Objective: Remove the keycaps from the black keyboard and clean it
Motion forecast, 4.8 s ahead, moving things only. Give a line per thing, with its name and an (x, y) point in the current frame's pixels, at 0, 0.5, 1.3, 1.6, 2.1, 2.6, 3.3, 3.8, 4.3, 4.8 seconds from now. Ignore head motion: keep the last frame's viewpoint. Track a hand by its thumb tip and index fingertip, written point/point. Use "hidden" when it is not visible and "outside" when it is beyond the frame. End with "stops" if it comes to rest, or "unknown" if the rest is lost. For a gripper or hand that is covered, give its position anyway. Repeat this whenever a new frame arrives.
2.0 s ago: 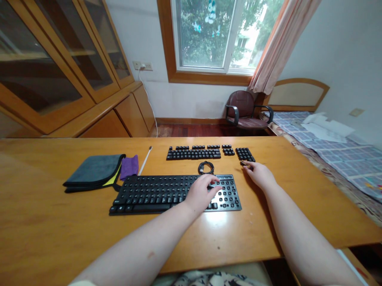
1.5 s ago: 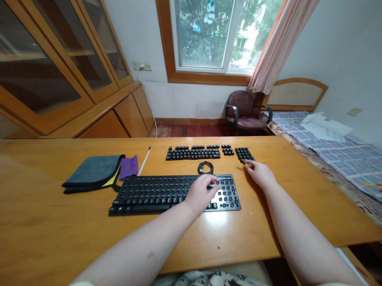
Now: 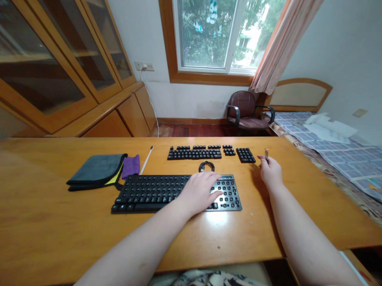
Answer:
keycap puller with black handle: (267, 157) (230, 179) (218, 187) (215, 206) (231, 176) (225, 181) (217, 186) (238, 156) (236, 159) (247, 153)
small black keycap: hidden hidden hidden (209, 201) (213, 185) (208, 189) (209, 188) (232, 156) stops
left hand: (221, 194)/(221, 178) (207, 220)/(210, 182) (217, 211)/(218, 184) (216, 210)/(218, 186) (215, 205)/(216, 182) (210, 194)/(210, 183) (210, 194)/(206, 186) (206, 187)/(209, 188) (205, 185)/(209, 189) (210, 192)/(212, 192)
right hand: (262, 157)/(257, 157) (219, 186)/(220, 190) (211, 194)/(210, 194) (212, 206)/(211, 205) (221, 178)/(218, 181) (213, 182)/(211, 183) (217, 189)/(210, 183) (233, 158)/(231, 156) (233, 158)/(233, 158) (243, 152)/(240, 155)

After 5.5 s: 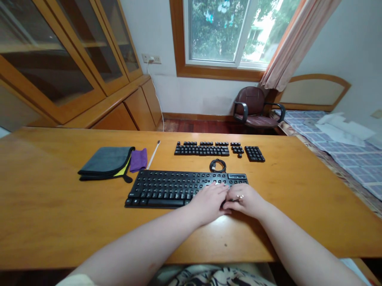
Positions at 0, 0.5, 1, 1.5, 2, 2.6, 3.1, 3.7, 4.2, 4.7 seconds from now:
keycap puller with black handle: (236, 199) (236, 206) (253, 181) (241, 182) (236, 187) (235, 179) (234, 180) (246, 175) (247, 158) (249, 160)
small black keycap: (228, 205) (227, 206) (231, 186) (222, 187) (214, 190) (215, 190) (221, 185) (235, 171) (243, 159) (245, 160)
left hand: (231, 214)/(233, 191) (231, 213)/(234, 193) (231, 207)/(231, 186) (223, 192)/(225, 184) (224, 194)/(220, 187) (222, 195)/(226, 180) (221, 188)/(223, 182) (221, 192)/(220, 179) (213, 182)/(213, 174) (211, 181)/(213, 174)
right hand: (224, 206)/(227, 208) (227, 209)/(227, 213) (237, 182)/(236, 183) (227, 183)/(224, 184) (220, 188)/(220, 190) (223, 181)/(224, 187) (234, 171)/(224, 176) (234, 173)/(232, 166) (245, 162)/(243, 159) (247, 159)/(245, 160)

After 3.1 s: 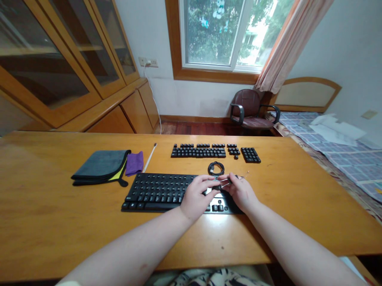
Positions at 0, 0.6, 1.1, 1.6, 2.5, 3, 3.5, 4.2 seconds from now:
keycap puller with black handle: (230, 182) (242, 176) (243, 159) (245, 161) (253, 177) (229, 193) (227, 210) (229, 195)
small black keycap: (217, 187) (231, 172) (239, 161) stops
left hand: (217, 189)/(219, 184) (217, 194)/(217, 181) (209, 184)/(209, 176) (208, 183)/(209, 176) (225, 211)/(225, 192) (225, 219)/(226, 190) (222, 213)/(227, 191) (225, 215)/(227, 192)
right hand: (230, 173)/(220, 178) (230, 174)/(228, 167) (241, 163)/(240, 160) (243, 161)/(242, 161) (244, 175)/(239, 184) (217, 199)/(219, 204) (217, 212)/(222, 214) (216, 202)/(217, 203)

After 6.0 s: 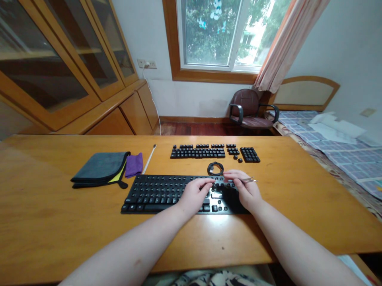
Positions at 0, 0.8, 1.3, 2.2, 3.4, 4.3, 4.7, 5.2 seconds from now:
keycap puller with black handle: (240, 181) (251, 157) (240, 162) (238, 161) (243, 159) (233, 187) (220, 198) (220, 206)
small black keycap: (215, 185) (242, 156) (236, 161) stops
left hand: (211, 183)/(215, 182) (210, 184)/(210, 174) (210, 185)/(210, 174) (209, 186)/(211, 175) (209, 187)/(211, 176) (222, 222)/(222, 186) (221, 218)/(220, 186) (220, 212)/(220, 186)
right hand: (236, 180)/(225, 178) (242, 159)/(244, 155) (236, 163)/(237, 164) (235, 163)/(232, 161) (239, 161)/(238, 158) (225, 188)/(225, 195) (209, 204)/(213, 208) (209, 210)/(216, 211)

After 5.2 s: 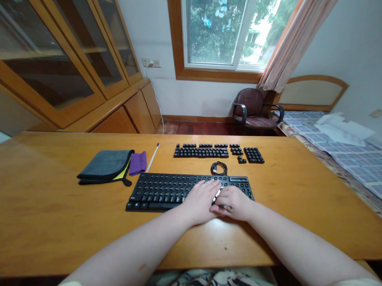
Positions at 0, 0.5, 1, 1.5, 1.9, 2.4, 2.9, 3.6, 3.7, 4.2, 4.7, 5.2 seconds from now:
keycap puller with black handle: (223, 207) (231, 193) (233, 182) (234, 183) (231, 186) (232, 187) (225, 186) (239, 166) (246, 154) (243, 160) (253, 156) (224, 187)
small black keycap: (215, 207) (217, 200) (217, 189) (214, 188) (211, 186) (211, 187) (218, 186) (230, 163) (239, 156) (237, 161) stops
left hand: (223, 212)/(223, 187) (225, 211)/(224, 187) (220, 195)/(220, 190) (218, 192)/(219, 186) (216, 189)/(216, 184) (214, 185)/(217, 184) (214, 185)/(215, 177) (214, 185)/(214, 175) (213, 184)/(213, 175) (212, 185)/(213, 175) (214, 213)/(216, 179) (215, 219)/(214, 180)
right hand: (212, 210)/(219, 211) (217, 194)/(219, 202) (222, 183)/(219, 185) (221, 182)/(220, 190) (219, 186)/(215, 187) (221, 186)/(217, 190) (218, 191)/(215, 183) (232, 166)/(228, 162) (239, 156)/(238, 153) (238, 162)/(237, 159) (247, 155)/(243, 158) (211, 194)/(213, 197)

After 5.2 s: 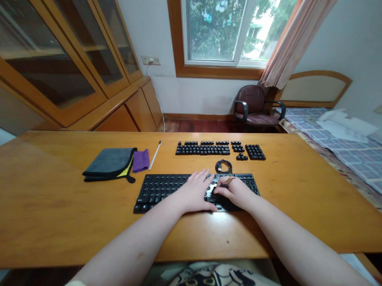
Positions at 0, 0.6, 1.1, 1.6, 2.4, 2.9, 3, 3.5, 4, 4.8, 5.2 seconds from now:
keycap puller with black handle: (226, 184) (210, 186) (216, 197) (218, 195) (219, 199) (222, 192) (231, 185) (219, 181) (232, 156) stops
long black keycap: hidden hidden hidden (209, 198) (208, 198) (206, 187) (205, 186) (207, 178) (225, 158) stops
left hand: (217, 214)/(215, 177) (213, 211)/(213, 174) (217, 211)/(218, 179) (217, 211)/(218, 178) (217, 212)/(218, 178) (213, 191)/(216, 189) (212, 189)/(216, 186) (210, 183)/(205, 178) (208, 180)/(207, 170) stops
right hand: (213, 190)/(215, 193) (201, 195)/(203, 194) (205, 206)/(209, 205) (208, 201)/(210, 201) (211, 201)/(211, 200) (215, 199)/(212, 191) (223, 185)/(218, 183) (213, 186)/(208, 180) (229, 158)/(228, 155) stops

